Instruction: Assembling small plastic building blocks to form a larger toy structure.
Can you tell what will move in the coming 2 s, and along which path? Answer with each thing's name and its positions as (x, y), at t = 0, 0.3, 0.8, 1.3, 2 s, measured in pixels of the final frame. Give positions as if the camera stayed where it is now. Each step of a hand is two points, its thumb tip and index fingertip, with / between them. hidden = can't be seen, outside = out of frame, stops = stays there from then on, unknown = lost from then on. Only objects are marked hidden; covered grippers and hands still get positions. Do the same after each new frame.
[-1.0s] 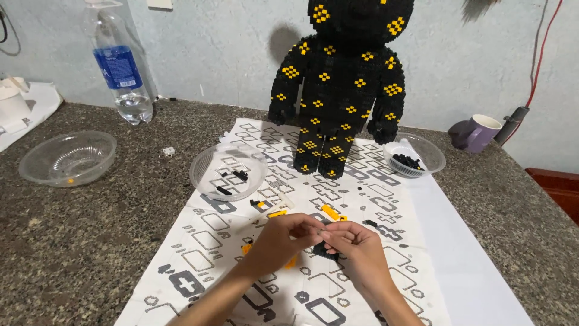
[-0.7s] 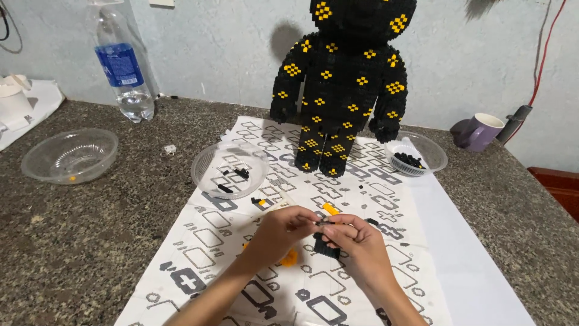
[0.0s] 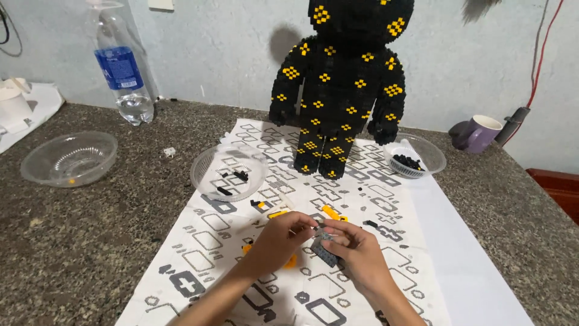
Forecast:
black building-block plate: (326, 247) (325, 239) stops
right hand: (322, 245)/(323, 223) (328, 234)/(327, 218) stops

